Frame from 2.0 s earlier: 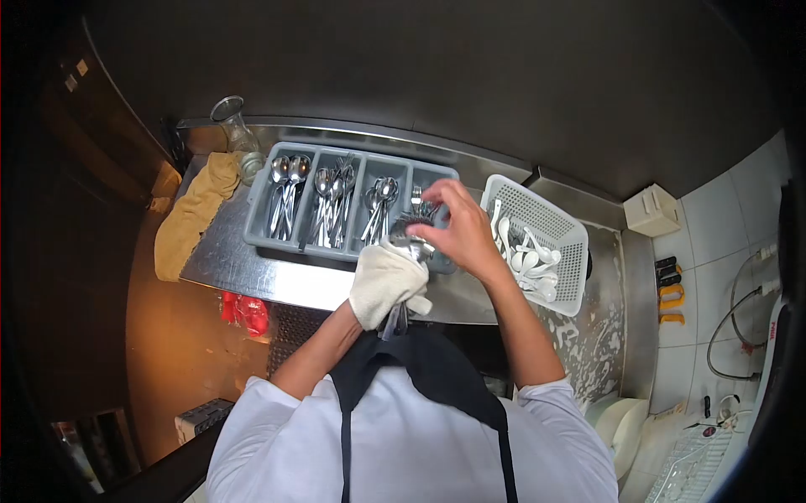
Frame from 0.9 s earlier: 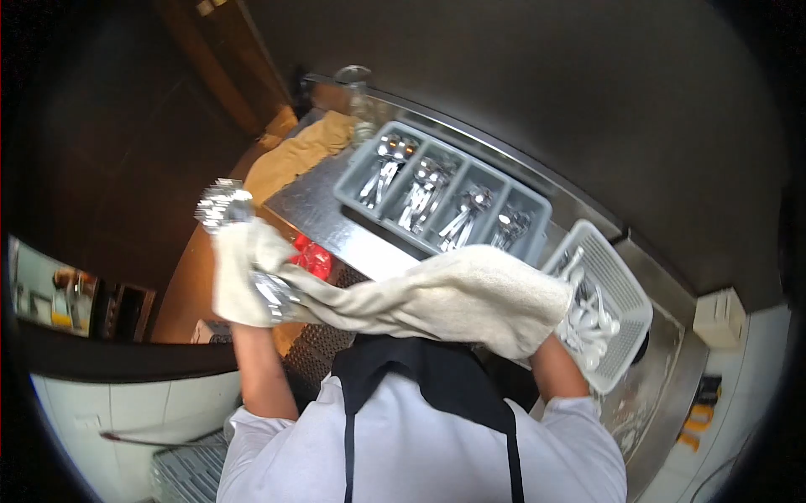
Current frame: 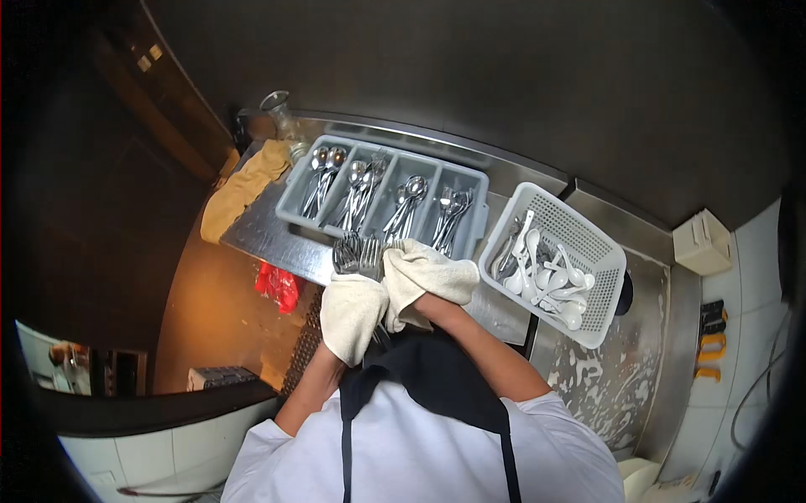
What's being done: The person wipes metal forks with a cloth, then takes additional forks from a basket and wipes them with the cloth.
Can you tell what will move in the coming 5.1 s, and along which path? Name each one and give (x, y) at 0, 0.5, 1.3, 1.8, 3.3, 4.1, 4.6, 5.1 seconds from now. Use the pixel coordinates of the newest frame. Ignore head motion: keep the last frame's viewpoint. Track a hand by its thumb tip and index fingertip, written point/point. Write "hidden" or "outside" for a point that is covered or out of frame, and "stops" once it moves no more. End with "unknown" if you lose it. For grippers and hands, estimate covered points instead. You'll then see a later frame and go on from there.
white cloth: (393, 289) (375, 273) (363, 271) (385, 271) (341, 264) (331, 267) (351, 264) (332, 266)
bunch of metal forks: (360, 260) (345, 243) (359, 229) (375, 231) (321, 233) (327, 234) (342, 236) (308, 240)
left hand: (377, 300)/(371, 296) (364, 296)/(362, 298) (350, 257)/(364, 265) (376, 270)/(372, 267) (338, 261)/(344, 265) (332, 268)/(328, 266) (346, 271)/(351, 267) (324, 265)/(325, 264)
right hand: (388, 268)/(376, 259) (422, 222)/(424, 215) (401, 235)/(399, 229) (419, 231)/(414, 234) (359, 238)/(363, 230) (339, 240)/(342, 235) (404, 201)/(395, 203) (336, 233)/(343, 232)

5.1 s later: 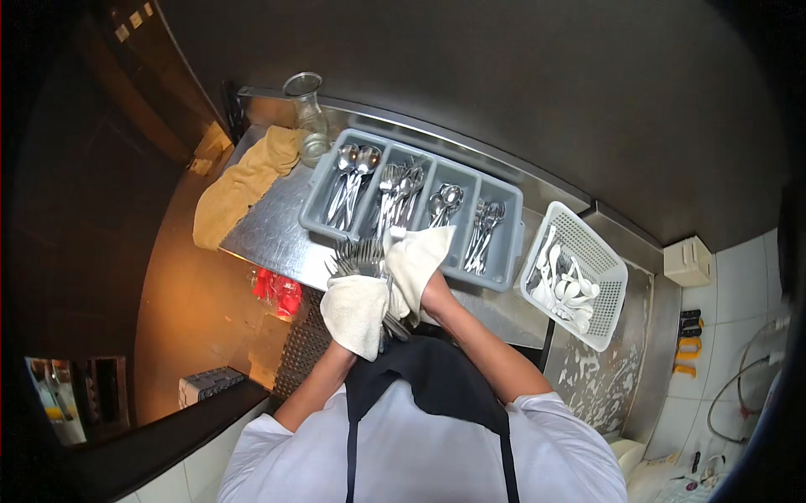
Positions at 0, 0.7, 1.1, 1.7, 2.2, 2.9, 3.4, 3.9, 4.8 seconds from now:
white cloth: (385, 292) (407, 288) (432, 292) (451, 290) (433, 290) (403, 284) (385, 290) (371, 283) (368, 289)
bunch of metal forks: (358, 263) (397, 253) (420, 252) (434, 253) (436, 251) (374, 259) (364, 258) (351, 258) (356, 252)
left hand: (381, 293)/(379, 290) (410, 284)/(405, 288) (430, 287)/(429, 285) (448, 288)/(439, 288) (436, 290)/(428, 287) (395, 296)/(387, 295) (387, 294)/(386, 293) (385, 295)/(375, 296) (367, 302)/(344, 289)
right hand: (387, 253)/(392, 251) (429, 256)/(427, 250) (461, 263)/(456, 260) (493, 245)/(482, 249) (450, 265)/(450, 262) (449, 230)/(443, 219) (409, 249)/(405, 240) (393, 231)/(395, 234) (388, 235)/(382, 230)

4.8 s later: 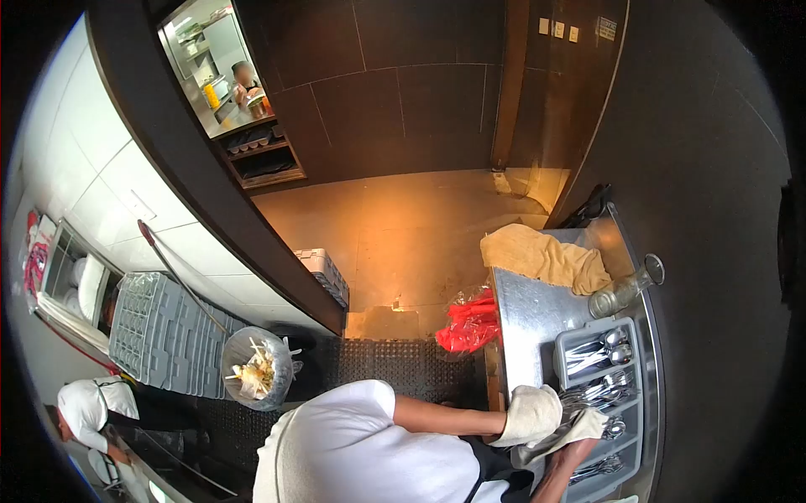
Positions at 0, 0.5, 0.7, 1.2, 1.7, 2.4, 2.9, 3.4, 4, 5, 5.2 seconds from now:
white cloth: (544, 425) (538, 426) (539, 425) (545, 414) (558, 411) (541, 442) (544, 475) (535, 490) (534, 488) (553, 432) (550, 434)
bunch of metal forks: (573, 402) (567, 398) (565, 402) (554, 388) (566, 383) (557, 409) (572, 445) (561, 470) (560, 467) (566, 405) (571, 402)
left hand: (535, 430)/(537, 408) (532, 427)/(529, 413) (533, 435)/(533, 413) (521, 426)/(521, 410) (555, 415)/(544, 418) (538, 433)/(538, 430) (546, 477)/(540, 473) (528, 488)/(527, 482) (527, 493)/(527, 486) (542, 436)/(538, 431) (547, 428)/(544, 423)
right hand: (592, 415)/(591, 408) (583, 421)/(576, 412) (583, 419)/(578, 408) (605, 408)/(601, 398) (584, 406)/(587, 400) (592, 433)/(588, 428) (587, 473)/(590, 463) (582, 491)/(581, 484) (559, 493)/(566, 488) (600, 428)/(598, 423) (581, 444)/(579, 436)

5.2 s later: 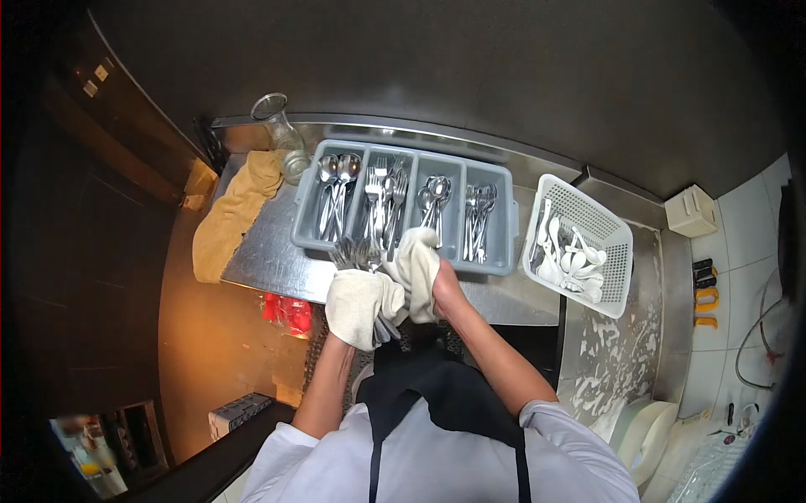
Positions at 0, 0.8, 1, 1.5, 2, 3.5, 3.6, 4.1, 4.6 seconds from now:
white cloth: (385, 289) (387, 299) (387, 284) (368, 277) (374, 275) (439, 341) (446, 332) (447, 335) (452, 342)
bunch of metal forks: (356, 257) (369, 262) (352, 261) (336, 238) (332, 249) (429, 295) (428, 295) (447, 293) (444, 298)
left hand: (376, 292)/(369, 293) (388, 289)/(387, 294) (387, 290)/(385, 296) (365, 262)/(357, 267) (359, 276)/(354, 283) (447, 335)/(438, 335) (446, 335)/(437, 333) (459, 328)/(449, 328) (461, 337)/(454, 335)
right hand: (414, 254)/(406, 252) (405, 252)/(397, 248) (400, 224)/(391, 224) (398, 263)/(403, 252) (423, 224)/(410, 224) (465, 293)/(458, 287) (479, 266)/(470, 266) (471, 305)/(464, 300) (479, 300)/(468, 301)

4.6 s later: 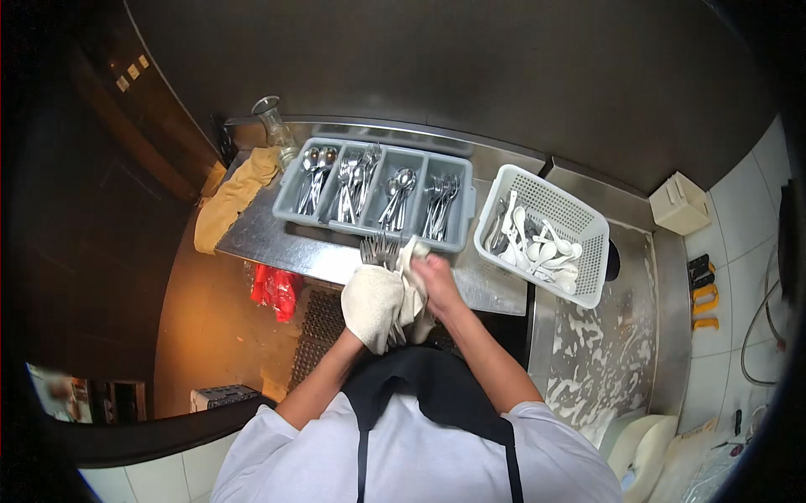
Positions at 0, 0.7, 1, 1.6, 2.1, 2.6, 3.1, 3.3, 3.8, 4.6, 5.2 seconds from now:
white cloth: (385, 297) (390, 304) (388, 296) (408, 278) (402, 297) (393, 303) (409, 297) (406, 288) (399, 294) (385, 293) (338, 283)
bunch of metal forks: (379, 253) (376, 254) (382, 250) (395, 249) (404, 257) (390, 262) (396, 259) (392, 253) (386, 258) (376, 250) (316, 253)
left hand: (395, 292)/(389, 291) (391, 289)/(384, 291) (397, 284)/(388, 286) (413, 289)/(405, 288) (412, 292)/(406, 292) (399, 300)/(393, 298) (411, 300)/(403, 300) (411, 291)/(402, 293) (401, 289)/(395, 291) (396, 282)/(392, 284) (337, 282)/(334, 282)
right hand: (412, 257)/(403, 258) (404, 267)/(399, 264) (412, 264)/(406, 266) (432, 228)/(423, 236) (421, 263)/(420, 265) (416, 262)/(410, 256) (432, 235)/(422, 237) (439, 239)/(424, 242) (422, 253)/(415, 254) (405, 265)/(399, 257) (349, 236)/(344, 240)

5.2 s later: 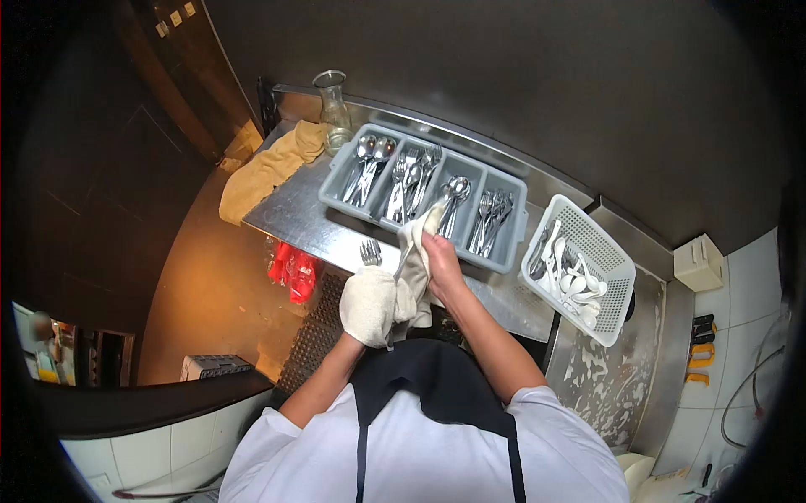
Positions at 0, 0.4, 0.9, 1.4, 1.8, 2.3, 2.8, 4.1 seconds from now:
white cloth: (390, 289) (375, 254) (375, 271) (383, 278) (424, 280) (427, 300) (457, 338) (391, 278)
bunch of metal forks: (371, 254) (356, 223) (381, 235) (394, 238) (422, 244) (448, 268) (467, 284) hidden
left hand: (391, 289)/(386, 287) (364, 255)/(360, 258) (381, 266)/(374, 270) (388, 268)/(384, 264) (419, 275)/(413, 273) (431, 295)/(423, 286) (447, 318)/(448, 302) (394, 281)/(395, 273)
right hand: (411, 243)/(403, 246) (412, 198)/(399, 205) (400, 250)/(400, 242) (418, 256)/(410, 258) (472, 236)/(459, 236) (464, 282)/(465, 272) (523, 347)/(505, 332) (430, 241)/(426, 238)

